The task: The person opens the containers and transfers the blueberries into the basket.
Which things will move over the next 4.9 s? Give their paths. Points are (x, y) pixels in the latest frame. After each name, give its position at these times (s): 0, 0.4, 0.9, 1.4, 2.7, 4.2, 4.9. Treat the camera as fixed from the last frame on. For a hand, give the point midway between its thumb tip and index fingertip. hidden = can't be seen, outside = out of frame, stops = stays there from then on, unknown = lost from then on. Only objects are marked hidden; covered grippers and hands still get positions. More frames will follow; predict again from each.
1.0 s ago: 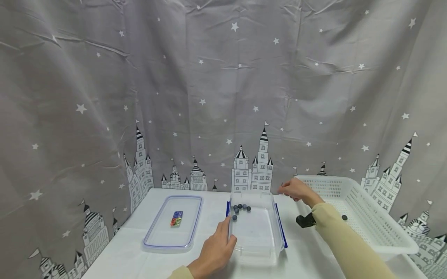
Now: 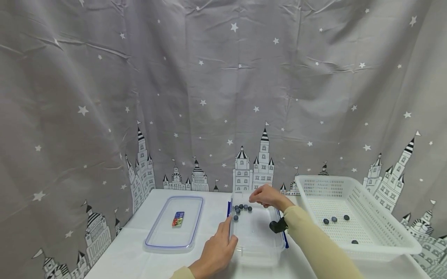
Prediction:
right hand: (241, 200) (235, 203) (232, 208) (230, 211) (230, 217) (228, 220) (232, 212)

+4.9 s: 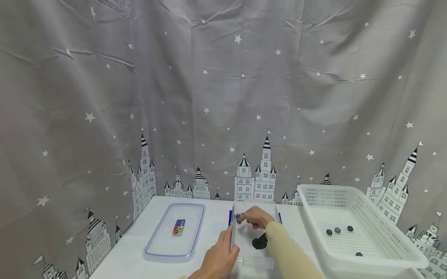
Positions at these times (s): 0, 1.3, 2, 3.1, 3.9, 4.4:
blueberry: (239, 220) (275, 192) (304, 192) (329, 214) (332, 230) (339, 249)
right hand: (233, 220) (267, 192) (296, 191) (323, 216) (329, 228) (327, 224)

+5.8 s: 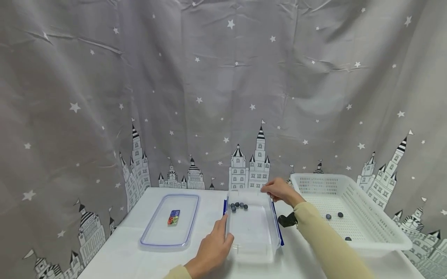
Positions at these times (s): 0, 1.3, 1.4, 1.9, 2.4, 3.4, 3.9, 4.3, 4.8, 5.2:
blueberry: (246, 207) (246, 207) (246, 207) (246, 207) (246, 207) (245, 208) (245, 207) (242, 205) (242, 199) (245, 193)
right hand: (253, 191) (239, 200) (239, 200) (239, 203) (239, 205) (237, 209) (237, 209) (235, 206) (234, 199) (236, 193)

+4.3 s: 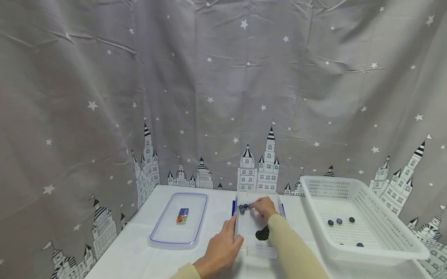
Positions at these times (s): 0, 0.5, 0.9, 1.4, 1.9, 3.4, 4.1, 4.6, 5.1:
blueberry: (251, 206) (251, 199) (254, 194) (265, 191) (285, 190) (336, 216) (340, 222) hidden hidden
right hand: (244, 206) (242, 200) (245, 194) (256, 191) (276, 191) (330, 216) (333, 220) (312, 202) (285, 188)

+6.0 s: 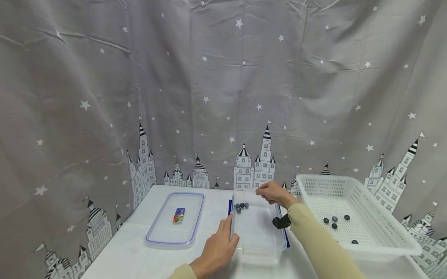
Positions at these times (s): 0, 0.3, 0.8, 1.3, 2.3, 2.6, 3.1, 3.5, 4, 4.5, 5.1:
blueberry: (247, 205) (247, 205) (247, 205) (247, 205) (247, 205) (246, 205) (247, 205) (247, 204) (248, 200) (250, 197) (263, 190)
right hand: (247, 192) (242, 193) (241, 200) (242, 205) (241, 206) (242, 206) (243, 206) (243, 203) (241, 202) (241, 197) (254, 190)

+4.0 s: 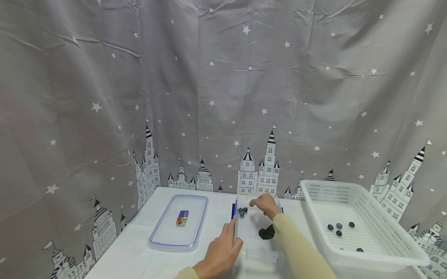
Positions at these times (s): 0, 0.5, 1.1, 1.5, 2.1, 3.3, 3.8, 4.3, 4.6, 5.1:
blueberry: (251, 204) (254, 200) (267, 194) (283, 192) (313, 193) (339, 218) (337, 222) (334, 227) (334, 227) hidden
right hand: (244, 205) (245, 200) (258, 193) (274, 191) (303, 192) (334, 219) unknown

